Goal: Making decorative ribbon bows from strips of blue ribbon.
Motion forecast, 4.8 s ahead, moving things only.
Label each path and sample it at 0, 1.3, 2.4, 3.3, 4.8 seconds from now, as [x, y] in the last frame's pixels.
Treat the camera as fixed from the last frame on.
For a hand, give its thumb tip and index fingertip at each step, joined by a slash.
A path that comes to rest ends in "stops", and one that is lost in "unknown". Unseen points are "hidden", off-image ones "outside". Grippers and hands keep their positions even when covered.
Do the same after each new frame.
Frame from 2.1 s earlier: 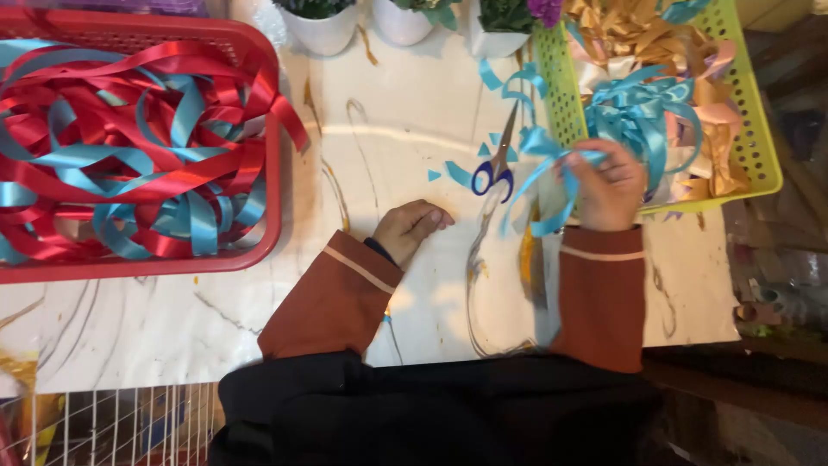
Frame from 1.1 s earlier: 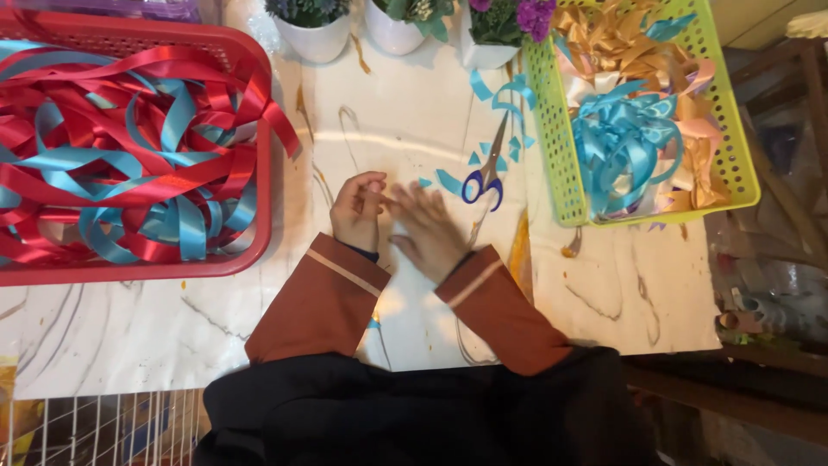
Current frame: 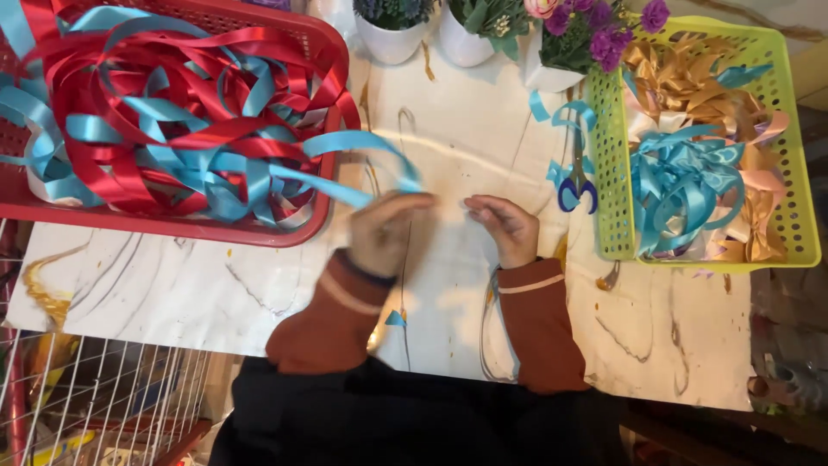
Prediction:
blue satin ribbon strip: [362, 162] [520, 225] [487, 183] [489, 189] [463, 250]
left hand: [406, 210]/[427, 199] [470, 275]/[483, 271] [471, 228]/[473, 225] [473, 229]/[477, 233] [451, 204]/[451, 202]
right hand: [484, 210]/[481, 194] [574, 185]/[561, 181] [482, 220]/[480, 209] [491, 218]/[484, 204] [459, 244]/[459, 245]

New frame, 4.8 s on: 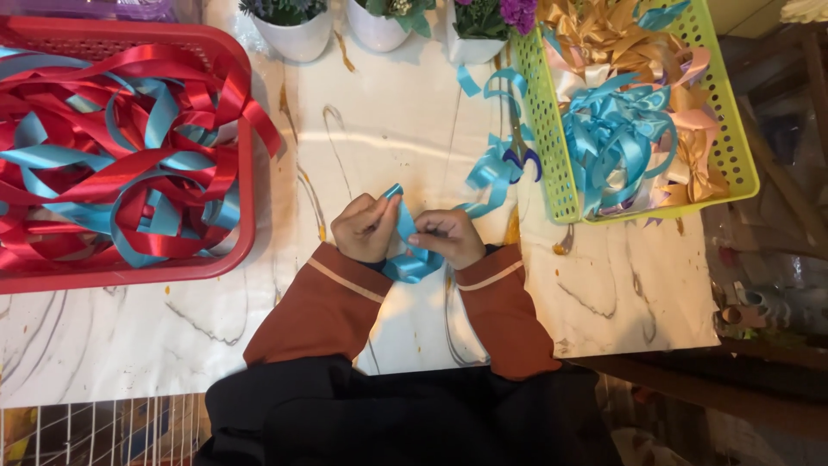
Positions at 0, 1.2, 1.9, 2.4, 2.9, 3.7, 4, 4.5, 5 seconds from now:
blue satin ribbon strip: [417, 246] [434, 224] [445, 190] [422, 196] [488, 243] [418, 224] [436, 249] [451, 225] [437, 201]
left hand: [396, 202]/[395, 200] [423, 230]/[423, 219] [398, 206]/[404, 210] [394, 209]/[393, 182] [392, 202]/[388, 193] [394, 199]/[385, 196] [408, 215]/[401, 208] [409, 234]/[405, 233] [326, 171]/[340, 167]
right hand: [412, 241]/[413, 242] [450, 201]/[443, 198] [411, 214]/[397, 201] [406, 221]/[404, 220] [534, 259]/[522, 269] [406, 243]/[428, 206] [453, 197]/[456, 185] [477, 213]/[464, 213] [471, 181]/[488, 151]

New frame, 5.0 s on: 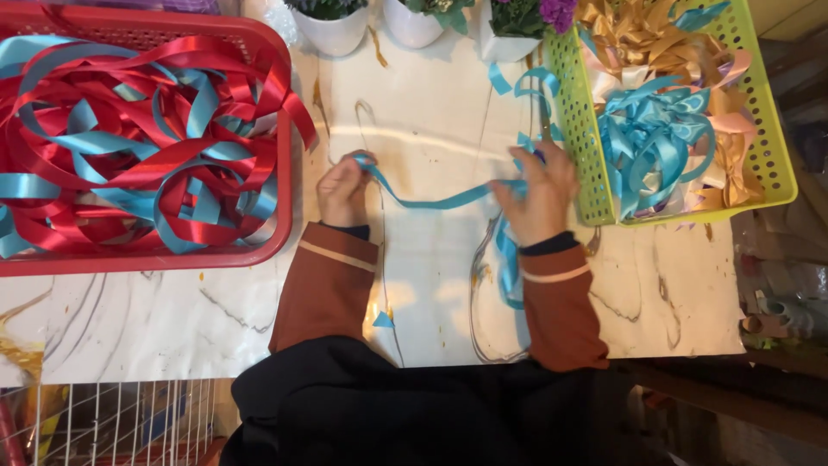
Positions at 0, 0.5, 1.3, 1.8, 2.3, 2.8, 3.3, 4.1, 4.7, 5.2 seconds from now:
blue satin ribbon strip: [459, 201] [417, 207] [463, 228] [473, 225] [443, 217] [412, 208] [437, 224] [451, 209] [416, 187] [443, 195]
left hand: [350, 167]/[364, 164] [401, 192]/[395, 155] [444, 236]/[440, 182] [439, 263]/[462, 225] [447, 237]/[446, 190] [409, 192]/[384, 143] [425, 215]/[418, 167] [451, 246]/[461, 208] [418, 199]/[393, 150] [441, 209]/[424, 166]
right hand: [495, 182]/[514, 152] [415, 221]/[416, 216] [479, 231]/[472, 209] [490, 185]/[479, 165] [452, 208]/[456, 181] [433, 250]/[417, 259] [473, 280]/[448, 266] [464, 197]/[457, 192] [535, 216]/[517, 230] [514, 189]/[526, 170]

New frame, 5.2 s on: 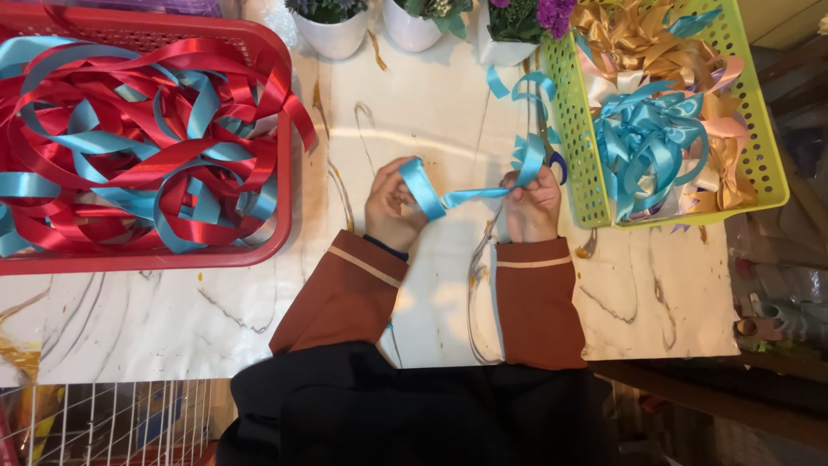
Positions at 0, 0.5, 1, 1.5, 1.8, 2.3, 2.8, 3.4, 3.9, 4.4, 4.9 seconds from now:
blue satin ribbon strip: [442, 195] [406, 185] [447, 207] [441, 203] [448, 202] [444, 199] [436, 203] [422, 196] [431, 198] [434, 198] [439, 208]
left hand: [441, 210]/[424, 166] [401, 184]/[370, 146] [439, 218]/[434, 177] [437, 225]/[449, 192] [439, 218]/[450, 194] [444, 220]/[450, 186] [441, 219]/[438, 179] [437, 211]/[425, 167] [437, 222]/[430, 172] [436, 222]/[431, 171] [436, 225]/[445, 190]
right hand: [513, 190]/[525, 170] [485, 240]/[496, 234] [482, 204]/[483, 195] [435, 221]/[454, 199] [431, 206]/[466, 187] [426, 210]/[447, 174] [472, 184]/[469, 182] [439, 222]/[442, 214] [455, 205]/[458, 201] [494, 184]/[513, 167] [440, 200]/[447, 194]

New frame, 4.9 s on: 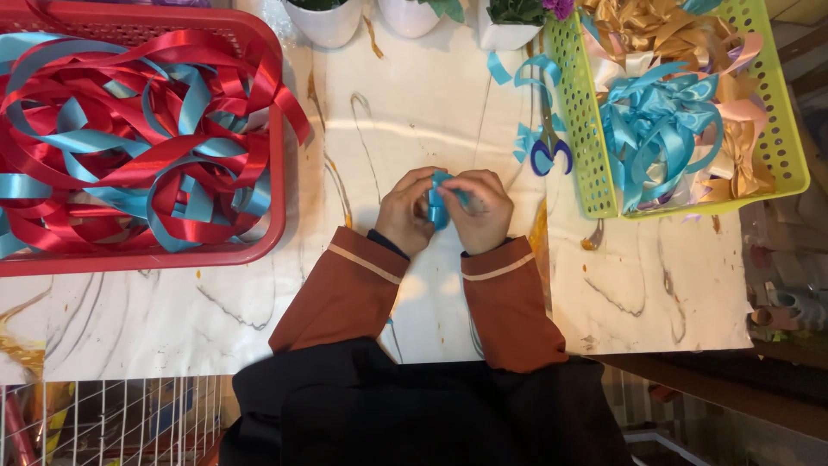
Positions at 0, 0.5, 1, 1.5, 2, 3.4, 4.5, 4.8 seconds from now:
left hand: [437, 217]/[446, 181] [442, 217]/[445, 179] [439, 223]/[444, 184] [435, 223]/[439, 181] [433, 211]/[433, 175] [420, 225]/[436, 171] [438, 218]/[438, 173] [436, 222]/[438, 175]
right hand: [441, 191]/[447, 185] [435, 231]/[434, 204] [432, 238]/[443, 223] [436, 229]/[439, 219] [459, 195]/[467, 171] [517, 193]/[535, 176] [510, 206]/[494, 168] [447, 205]/[447, 194]

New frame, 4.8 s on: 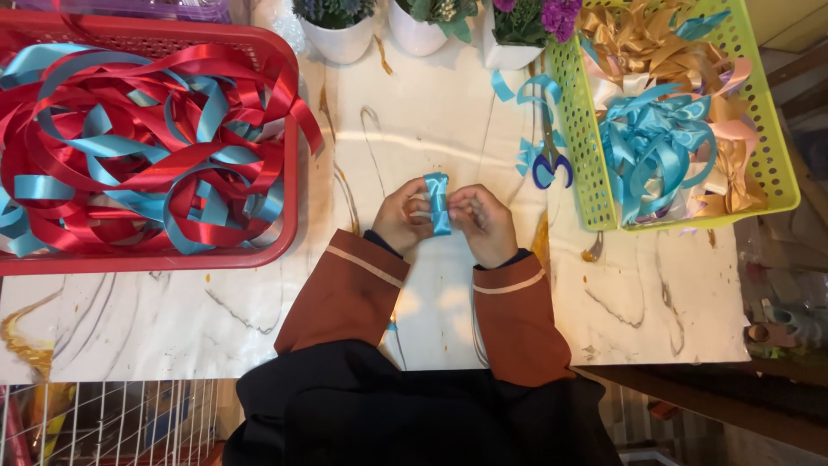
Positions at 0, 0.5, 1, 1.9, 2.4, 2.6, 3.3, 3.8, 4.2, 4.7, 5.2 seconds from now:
blue satin ribbon strip: [439, 205] [433, 203] [440, 209] [443, 208] [451, 227] [448, 222] [454, 220] [445, 220] [443, 214] stops
left hand: [439, 230]/[442, 184] [437, 222]/[438, 184] [440, 234]/[450, 186] [449, 230]/[449, 190] [456, 253]/[461, 198] [453, 242]/[454, 197] [449, 239]/[450, 200] [451, 238]/[439, 200] [455, 236]/[439, 198] [451, 232]/[435, 195] [450, 233]/[446, 190]
right hand: [450, 213]/[451, 202] [447, 215]/[449, 209] [447, 218]/[447, 210] [446, 225]/[448, 210] [462, 231]/[455, 227] [457, 228]/[450, 220] [459, 218]/[452, 212] [453, 221]/[451, 218] [452, 219]/[448, 211] [451, 219]/[445, 212] [457, 214]/[453, 211]

